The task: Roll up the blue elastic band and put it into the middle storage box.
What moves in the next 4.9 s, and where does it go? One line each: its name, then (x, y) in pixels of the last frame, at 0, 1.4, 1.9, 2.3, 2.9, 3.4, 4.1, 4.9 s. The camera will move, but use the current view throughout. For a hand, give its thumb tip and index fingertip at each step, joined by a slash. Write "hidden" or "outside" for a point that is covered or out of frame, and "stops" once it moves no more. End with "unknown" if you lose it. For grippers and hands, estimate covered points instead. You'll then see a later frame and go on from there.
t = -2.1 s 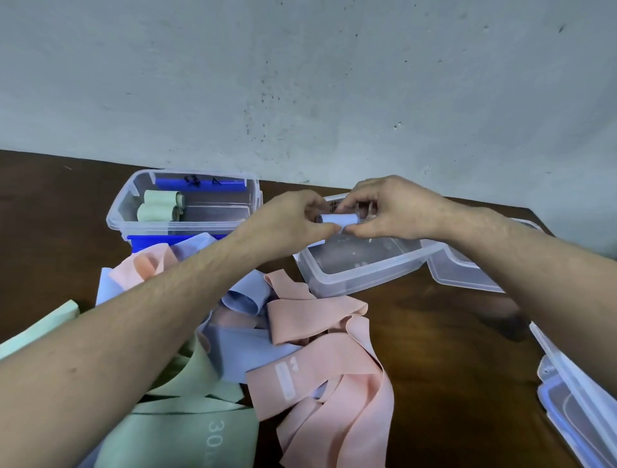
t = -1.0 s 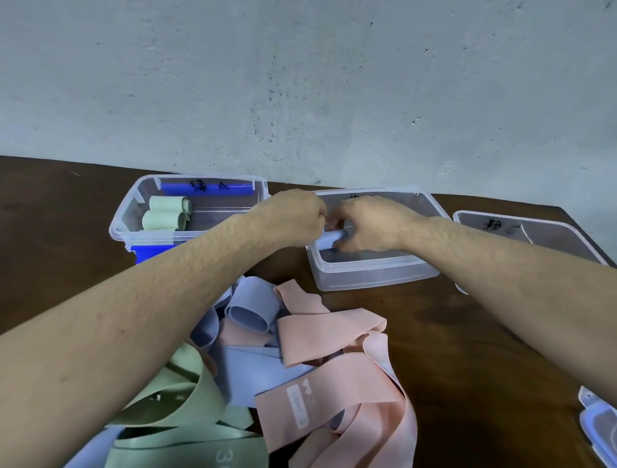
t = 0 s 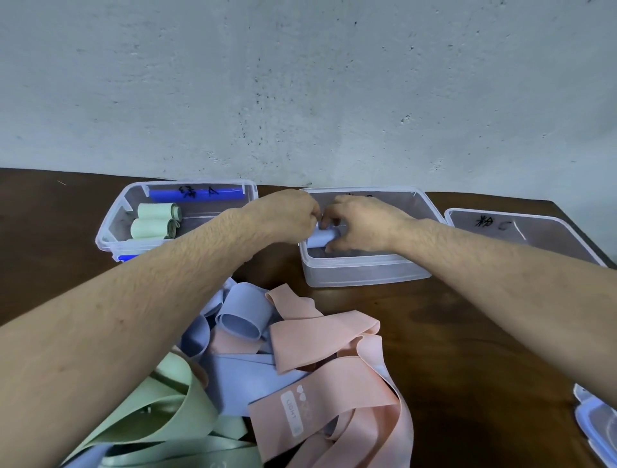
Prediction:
blue elastic band: (244, 311) (271, 312) (398, 358) (519, 413) outside (590, 447) (489, 422) outside
left hand: (309, 212)/(316, 218) (266, 309)/(292, 306) (481, 348)/(518, 351) outside outside outside (508, 351)/(514, 348) (478, 383)/(511, 382)
right hand: (325, 249)/(322, 227) (352, 332)/(339, 330) (469, 413)/(472, 382) outside outside outside outside outside

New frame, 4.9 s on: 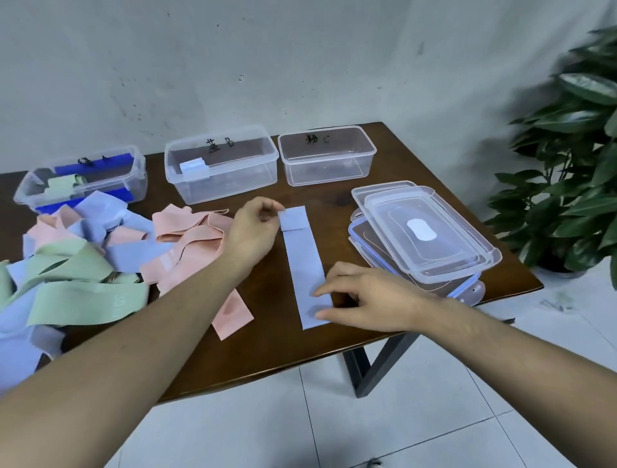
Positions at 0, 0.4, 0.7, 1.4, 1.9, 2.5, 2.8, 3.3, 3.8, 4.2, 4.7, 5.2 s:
blue elastic band: (306, 267) (307, 263) (309, 263) (309, 264) (308, 262) (306, 262) (304, 262) (303, 262) (302, 258) (302, 257) (302, 254) (301, 261)
left hand: (272, 216)/(284, 208) (287, 227)/(294, 206) (304, 237)/(316, 228) (313, 338)/(319, 322) (315, 327)/(320, 315) (313, 332)/(314, 319) (314, 328)/(314, 321) (312, 328)/(314, 313) (309, 321)/(312, 309) (306, 312)/(311, 302) (304, 313)/(310, 302) (307, 320)/(313, 312)
right hand: (318, 311)/(311, 291) (329, 319)/(316, 306) (332, 322)/(322, 312) (334, 321)/(327, 314) (335, 323)/(324, 314) (333, 320)/(326, 315) (332, 319)/(322, 312) (329, 314)/(321, 308) (325, 311)/(317, 305) (326, 310)/(314, 303) (324, 308)/(312, 296) (323, 310)/(312, 305)

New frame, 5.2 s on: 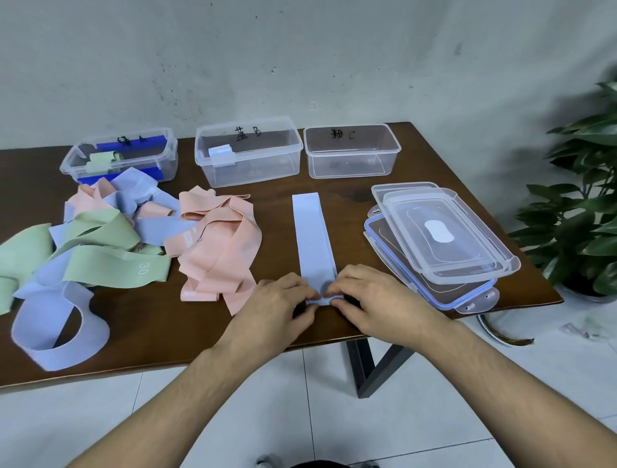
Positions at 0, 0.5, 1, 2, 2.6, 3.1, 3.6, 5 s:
left hand: (315, 306)/(321, 299) (315, 302)/(319, 292) (318, 299)/(318, 290) (321, 298)/(321, 277) (315, 284)/(316, 265) (315, 281)/(316, 268) (320, 297)/(323, 283) (312, 279)/(316, 265)
right hand: (331, 298)/(320, 292) (334, 304)/(323, 296) (328, 298)/(317, 284) (329, 296)/(322, 288) (327, 285)/(318, 276) (324, 283)/(318, 272) (329, 293)/(320, 288) (326, 277)/(319, 266)

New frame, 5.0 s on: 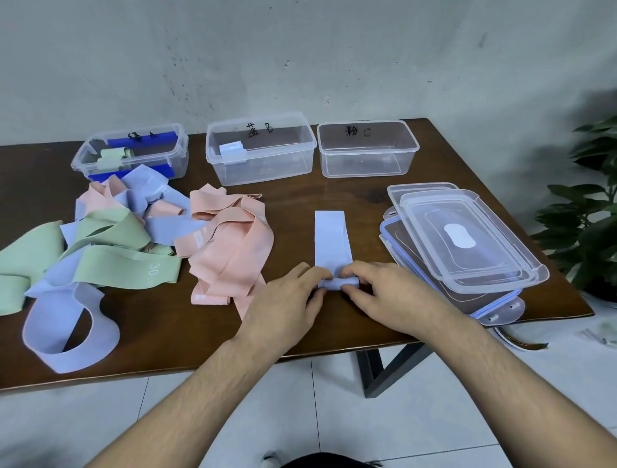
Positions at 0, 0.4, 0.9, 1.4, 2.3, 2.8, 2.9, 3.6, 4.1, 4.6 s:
blue elastic band: (334, 253) (333, 250) (333, 248) (333, 272) (332, 269) (331, 266) (331, 265) (331, 261) (332, 269) (336, 287)
left hand: (327, 285)/(331, 270) (327, 279)/(329, 261) (328, 276)/(329, 258) (332, 300)/(335, 285) (330, 298)/(333, 280) (330, 288)/(331, 269) (329, 288)/(331, 269) (329, 278)/(331, 258) (330, 282)/(333, 262) (332, 300)/(334, 286)
right hand: (342, 282)/(334, 271) (343, 279)/(334, 268) (343, 280)/(334, 262) (347, 301)/(336, 293) (346, 294)/(337, 284) (343, 287)/(338, 277) (343, 286)/(337, 275) (343, 278)/(336, 263) (345, 286)/(338, 271) (347, 299)/(337, 288)

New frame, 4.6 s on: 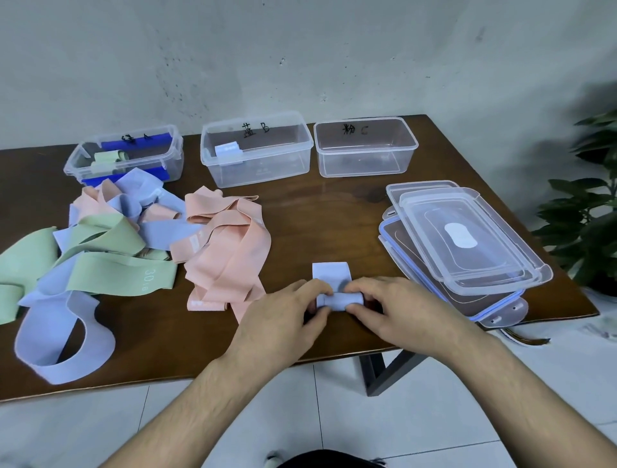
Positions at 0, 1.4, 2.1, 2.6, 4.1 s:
blue elastic band: (335, 290) (336, 274) (324, 247) (282, 251) (198, 154)
left hand: (331, 305)/(333, 290) (323, 273)/(329, 253) (318, 250)/(313, 253) (286, 238)/(293, 239) (205, 163)/(216, 159)
right hand: (346, 303)/(335, 292) (342, 283)/(335, 256) (324, 255)/(336, 251) (277, 290)/(286, 208) (208, 168)/(210, 147)

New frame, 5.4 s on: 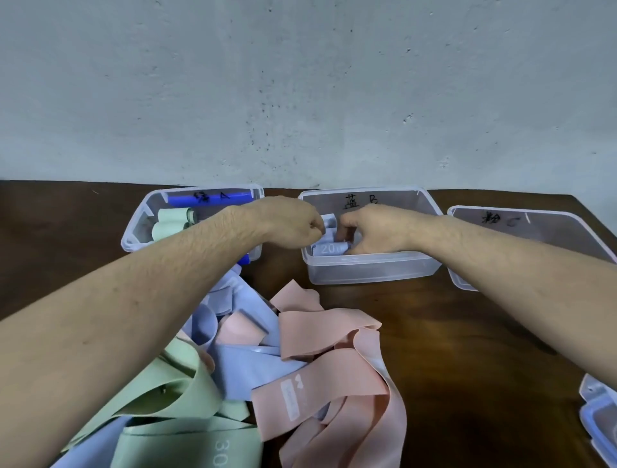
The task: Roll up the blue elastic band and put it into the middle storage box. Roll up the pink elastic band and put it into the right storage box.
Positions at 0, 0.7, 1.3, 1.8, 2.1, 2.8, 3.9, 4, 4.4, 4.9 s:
pink elastic band: (320, 326) (320, 326) (320, 326) (320, 326) (325, 328) (336, 320) (460, 456) outside outside outside
left hand: (318, 229)/(320, 234) (318, 230)/(320, 233) (316, 224)/(326, 222) (312, 266)/(336, 262) (315, 332)/(327, 307) (301, 329)/(325, 308) outside outside outside (525, 378)/(557, 335)
right hand: (343, 253)/(340, 241) (337, 250)/(333, 236) (345, 239)/(346, 227) (357, 241)/(360, 253) (352, 321)/(346, 307) (354, 324)/(360, 329) (533, 381)/(539, 416) (588, 406)/outside outside/(537, 429) outside

